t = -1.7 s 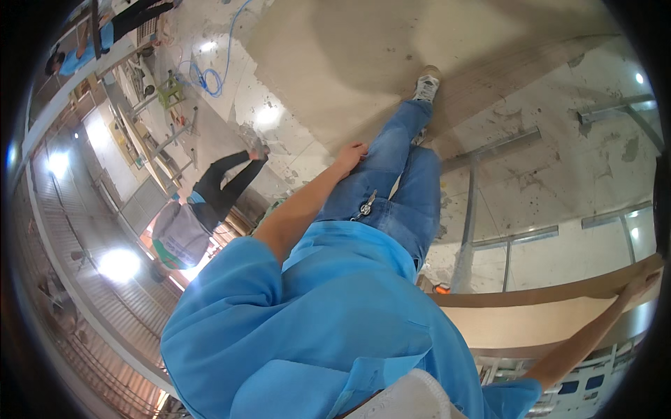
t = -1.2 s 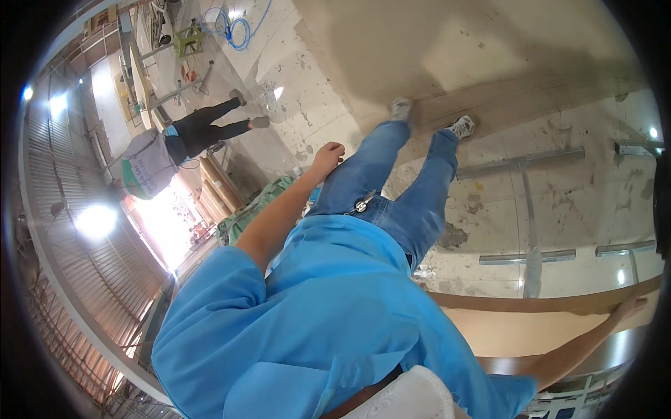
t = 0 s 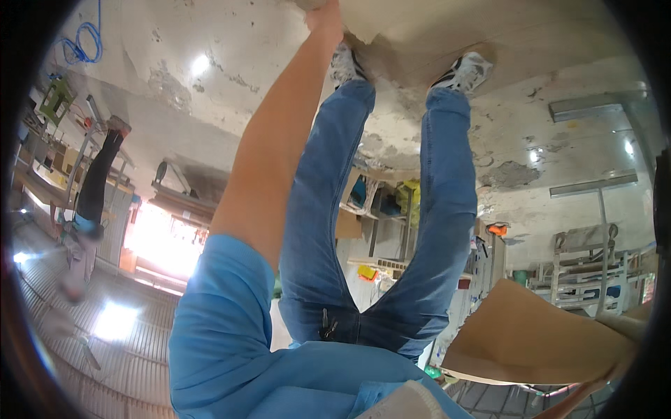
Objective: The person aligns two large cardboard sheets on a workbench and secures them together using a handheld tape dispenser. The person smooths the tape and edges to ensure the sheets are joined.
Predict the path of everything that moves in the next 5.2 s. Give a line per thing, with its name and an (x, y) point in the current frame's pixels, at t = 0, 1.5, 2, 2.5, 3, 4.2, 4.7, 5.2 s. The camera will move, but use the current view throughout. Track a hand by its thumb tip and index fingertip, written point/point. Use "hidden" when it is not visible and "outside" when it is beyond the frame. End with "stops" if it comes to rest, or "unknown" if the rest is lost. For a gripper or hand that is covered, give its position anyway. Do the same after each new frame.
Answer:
tan cardboard wrapping sheet: (535, 340) (605, 303) (605, 303) (605, 303) (605, 303) (599, 334) (579, 360) (536, 394)

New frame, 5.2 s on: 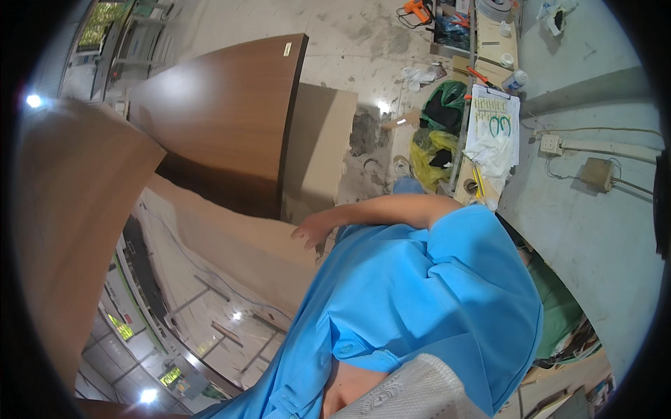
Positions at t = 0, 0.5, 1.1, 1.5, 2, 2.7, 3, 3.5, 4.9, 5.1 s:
large beige corrugated cardboard sheet: (73, 209) (96, 138) (163, 72) (193, 31) (213, 1) (231, 7) (247, 4) (241, 0) outside outside
tan cardboard wrapping sheet: (231, 225) (159, 172) (159, 172) (159, 172) (159, 172) (159, 172) (159, 172) (159, 172) (293, 175) (299, 169)
left hand: (48, 309)/(39, 303) (53, 155)/(48, 147) outside outside (293, 111)/(317, 109) (294, 112)/(313, 108) (299, 123)/(311, 120) (350, 172)/(366, 175) (302, 147)/(301, 138) (299, 145)/(298, 134)
right hand: (308, 250)/(293, 239) outside outside outside unknown

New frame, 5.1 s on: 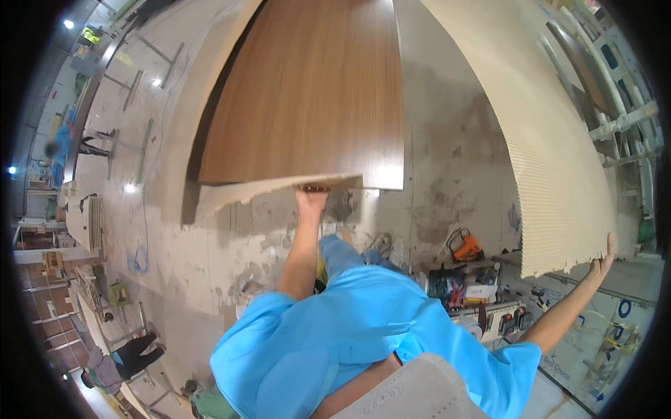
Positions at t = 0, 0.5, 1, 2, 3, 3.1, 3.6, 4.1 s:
large beige corrugated cardboard sheet: (535, 105) (493, 80) (484, 72) (496, 92) (501, 107) (498, 100) (502, 113) (487, 99)
tan cardboard wrapping sheet: (267, 189) (272, 198) (273, 210) (219, 190) (206, 178) (205, 177) (210, 191) (274, 176)
left hand: (295, 177)/(309, 169) (277, 190)/(288, 176) (194, 243)/(212, 221) (202, 183)/(211, 189) (184, 206)/(197, 197) (189, 197)/(198, 192) (194, 201)/(191, 198) (207, 146)/(213, 150)
right hand: (609, 235)/(604, 228) (601, 215)/(595, 212) (593, 202)/(588, 202) (616, 197)/(609, 201) (610, 190)/(606, 190) (608, 187)/(605, 187) (601, 190)/(599, 189) (594, 194)/(590, 196)

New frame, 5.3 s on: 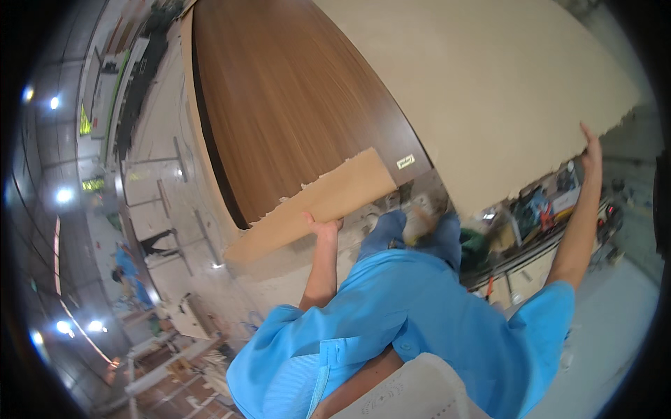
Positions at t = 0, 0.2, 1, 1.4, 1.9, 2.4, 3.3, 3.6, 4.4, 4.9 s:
large beige corrugated cardboard sheet: (482, 79) (481, 92) (476, 138) (471, 134) (467, 132) (462, 136) (450, 145) (440, 95) (427, 65) (442, 85)
tan cardboard wrapping sheet: (315, 207) (309, 205) (293, 203) (295, 209) (298, 208) (300, 212) (303, 214) (298, 215) (297, 214) (294, 218)
dark wood-grain panel: (288, 105) (283, 100) (282, 110) (284, 109) (285, 116) (280, 113) (282, 134) (277, 112) (268, 99) (272, 112)
left hand: (302, 214)/(316, 200) (292, 214)/(311, 202) (273, 218)/(295, 212) (273, 222)/(294, 214) (272, 224)/(294, 215) (277, 222)/(298, 211) stops
right hand: (583, 122)/(580, 119) (590, 115)/(584, 112) (555, 167)/(549, 160) (554, 163)/(548, 158) (519, 177)/(516, 169) (491, 190)/(492, 182) (485, 192)/(488, 186) (484, 195)/(489, 188) (484, 194)/(488, 185) (481, 202)/(486, 192)

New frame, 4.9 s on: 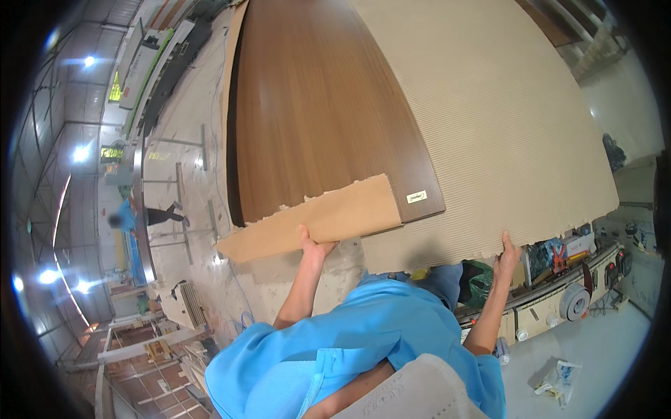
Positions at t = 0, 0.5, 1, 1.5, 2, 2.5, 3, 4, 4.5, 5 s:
large beige corrugated cardboard sheet: (488, 110) (488, 115) (477, 102) (449, 76) (449, 76) (449, 76) (431, 38) (490, 53) (500, 76) (525, 93)
tan cardboard wrapping sheet: (315, 222) (316, 217) (322, 218) (321, 220) (298, 238) (303, 260) (306, 279) (316, 229) (315, 226) (320, 223)
dark wood-grain panel: (315, 110) (315, 101) (313, 98) (315, 110) (297, 126) (290, 137) (291, 169) (310, 108) (317, 114) (320, 119)
left hand: (299, 226)/(321, 216) (301, 223)/(323, 213) (307, 223)/(329, 213) (303, 227)/(323, 215) (280, 237)/(301, 234) (286, 252)/(302, 248) (288, 263)/(298, 271) (299, 233)/(310, 221) (299, 231)/(312, 217) (333, 221)/(353, 219)
right hand: (506, 232)/(510, 224) (504, 229)/(508, 221) (517, 223)/(515, 214) (494, 196)/(491, 200) (460, 207)/(456, 214) (510, 80)/(507, 82) (534, 74)/(533, 81) (606, 144)/(597, 144) (587, 169)/(582, 168) (626, 159)/(627, 145)

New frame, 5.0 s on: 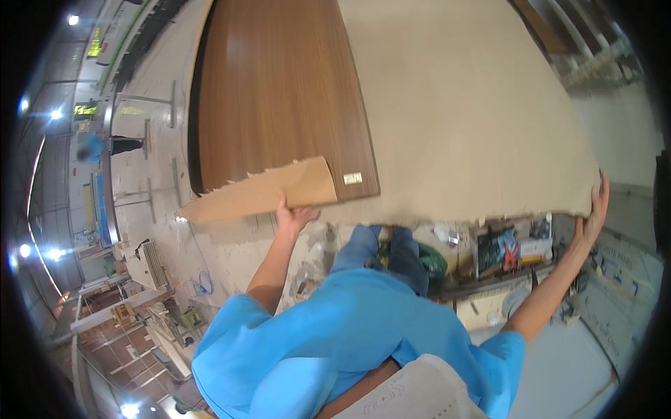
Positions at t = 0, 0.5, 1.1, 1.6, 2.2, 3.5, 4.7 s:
large beige corrugated cardboard sheet: (461, 100) (447, 132) (466, 144) (435, 139) (452, 164) (451, 168) (393, 65)
dark wood-grain panel: (278, 89) (281, 116) (286, 123) (278, 110) (277, 104) (282, 108) (267, 74)
left hand: (279, 191)/(300, 190) (315, 188)/(322, 186) (310, 195)/(316, 199) (304, 188)/(311, 186) (279, 186)/(292, 184) (277, 182)/(299, 182) (289, 181)/(308, 181)
right hand: (594, 186)/(600, 172) (621, 155)/(625, 144) (618, 192)/(617, 184) (444, 184)/(441, 182) (429, 215)/(430, 212) (453, 229)/(456, 222) (453, 214)/(459, 207)

